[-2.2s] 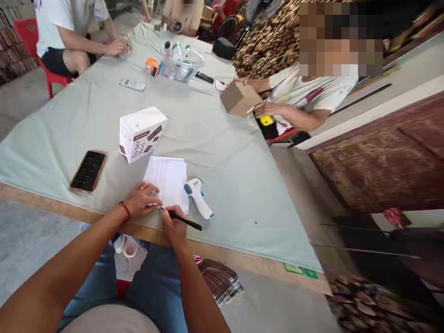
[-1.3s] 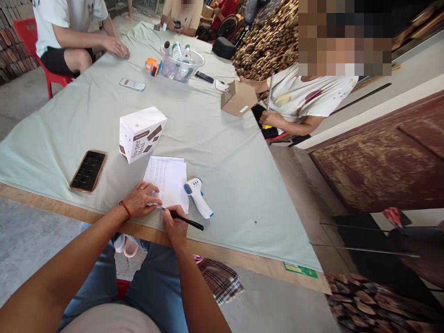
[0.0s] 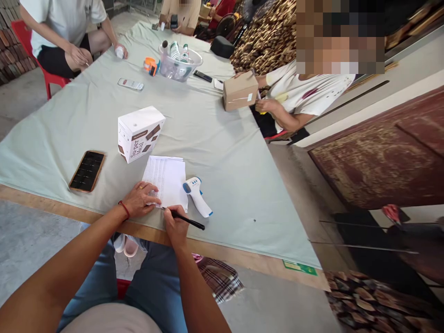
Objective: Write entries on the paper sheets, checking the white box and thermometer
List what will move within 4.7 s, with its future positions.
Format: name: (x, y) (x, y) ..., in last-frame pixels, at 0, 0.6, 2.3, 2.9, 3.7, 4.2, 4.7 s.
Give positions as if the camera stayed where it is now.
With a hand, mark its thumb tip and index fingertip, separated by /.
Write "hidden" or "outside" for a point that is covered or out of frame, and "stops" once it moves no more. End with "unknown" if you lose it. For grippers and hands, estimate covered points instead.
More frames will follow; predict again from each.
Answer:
black pen: (185, 218) (196, 227) (209, 221) (204, 221) (219, 228) (229, 243) hidden
stack of white paper sheets: (165, 182) (165, 182) (167, 173) (167, 175) (166, 180) (155, 204) (149, 209)
left hand: (155, 205)/(160, 205) (148, 203)/(158, 196) unknown
right hand: (168, 209)/(168, 214) (177, 208)/(175, 212) (167, 197)/(174, 191) (167, 199)/(173, 192) (175, 200)/(180, 191) (190, 205)/(189, 197) unknown

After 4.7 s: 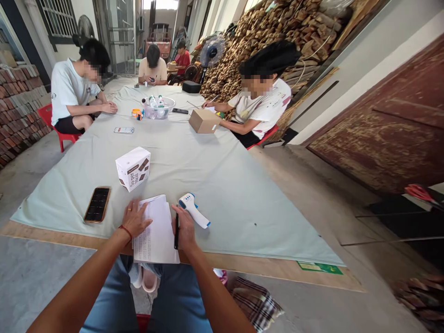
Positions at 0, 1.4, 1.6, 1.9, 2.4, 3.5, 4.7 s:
white Super Meal box: (133, 168) (133, 168) (133, 170) (130, 170) hidden (142, 188) (134, 164)
white and blue infrared thermometer: (194, 210) (194, 210) (188, 206) (187, 204) (157, 193) (152, 192) (205, 221)
left hand: (149, 221)/(146, 205) (145, 202)/(140, 195) (134, 191)/(117, 183) (135, 182)/(123, 177) unknown

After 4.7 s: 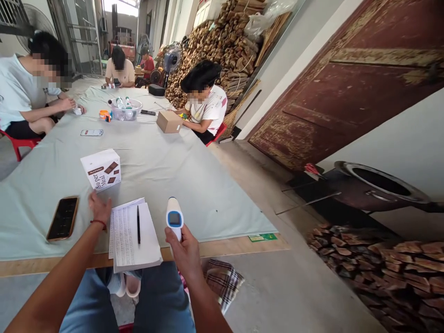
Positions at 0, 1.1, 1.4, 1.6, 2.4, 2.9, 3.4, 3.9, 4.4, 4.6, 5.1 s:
black pen: (138, 225) (142, 227) (157, 204) (153, 200) (152, 205) stops
left hand: (110, 198)/(98, 190) (118, 216)/(128, 212) (121, 216)/(129, 213) (129, 218)/(131, 212) (132, 219)/(135, 211) stops
right hand: (167, 226)/(165, 227) (144, 214)/(139, 210) (145, 204)/(143, 205) (141, 201)/(140, 206) (141, 207)/(142, 209) stops

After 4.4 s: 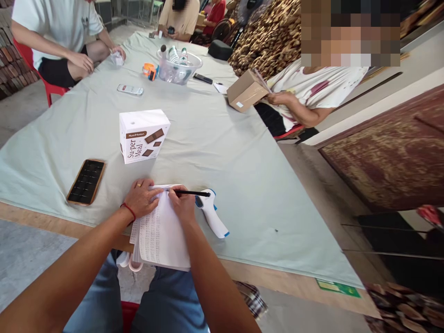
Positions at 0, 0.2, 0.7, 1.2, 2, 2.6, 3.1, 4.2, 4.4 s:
black pen: (189, 192) (190, 193) (189, 193) (190, 193) (190, 192) (198, 196) (172, 213) (202, 227) (202, 227)
white Super Meal box: (144, 136) (144, 136) (144, 136) (144, 136) (144, 136) (144, 136) (144, 136) (148, 159) (149, 159)
white and blue infrared thermometer: (212, 213) (212, 213) (212, 213) (212, 213) (212, 213) (212, 213) (212, 213) (164, 198) (159, 192)
left hand: (157, 199)/(162, 192) (157, 199)/(162, 191) (157, 199)/(162, 191) (157, 200)/(162, 192) (157, 200)/(162, 192) (157, 199)/(161, 192) (155, 199)/(159, 191) (134, 170)/(129, 163) (134, 172)/(131, 167)
right hand: (171, 191)/(170, 192) (172, 191)/(171, 192) (172, 191)/(171, 192) (172, 191)/(172, 192) (174, 191)/(172, 192) (177, 188)/(175, 189) (182, 201)/(171, 191) (156, 206)/(154, 213) (151, 198)/(148, 206)

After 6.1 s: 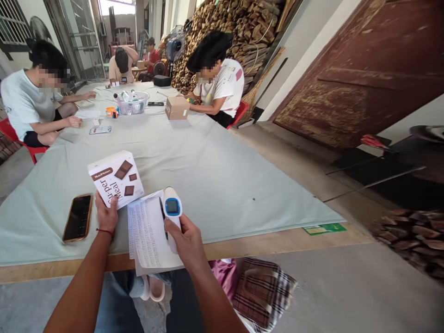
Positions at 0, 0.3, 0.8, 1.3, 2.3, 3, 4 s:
black pen: (163, 216) (163, 216) (163, 216) (163, 216) (167, 202) (177, 193) (167, 199)
white Super Meal box: (116, 179) (109, 179) (111, 172) stops
white and blue infrared thermometer: (172, 209) (184, 211) (182, 203) (185, 195) (194, 202) stops
left hand: (115, 196)/(105, 189) (116, 197)/(94, 190) (110, 199)/(94, 190) (136, 209)/(136, 204) (153, 225)/(151, 207) (146, 218)/(146, 201) (150, 223)/(149, 205)
right hand: (165, 218)/(163, 220) (177, 220)/(173, 220) (178, 211)/(177, 207) (184, 202)/(190, 193) (160, 199)/(159, 199) (157, 195)/(156, 194) (156, 201)/(156, 203)

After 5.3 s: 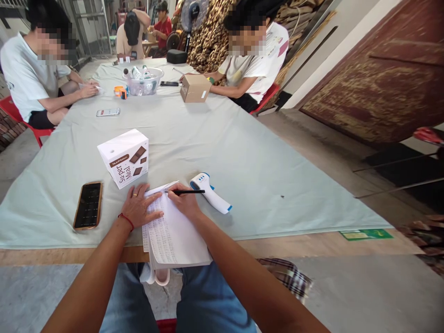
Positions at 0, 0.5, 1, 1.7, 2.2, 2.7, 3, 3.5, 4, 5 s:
black pen: (185, 191) (186, 192) (186, 192) (186, 192) (183, 199) stops
white Super Meal box: (124, 158) (124, 158) (124, 158) (124, 158) (124, 158) (130, 164) stops
white and blue infrared thermometer: (211, 193) (211, 193) (211, 193) (211, 193) (211, 193) (203, 185) (192, 173) (148, 191) (150, 190) (152, 189)
right hand: (170, 192)/(170, 195) (170, 193)/(170, 195) (171, 193)/(170, 195) (172, 192)/(171, 194) (186, 187)/(175, 181) (205, 194)/(208, 189) (185, 184)/(184, 191) (147, 200)/(147, 204) (146, 199)/(147, 206) (152, 198)/(150, 204)

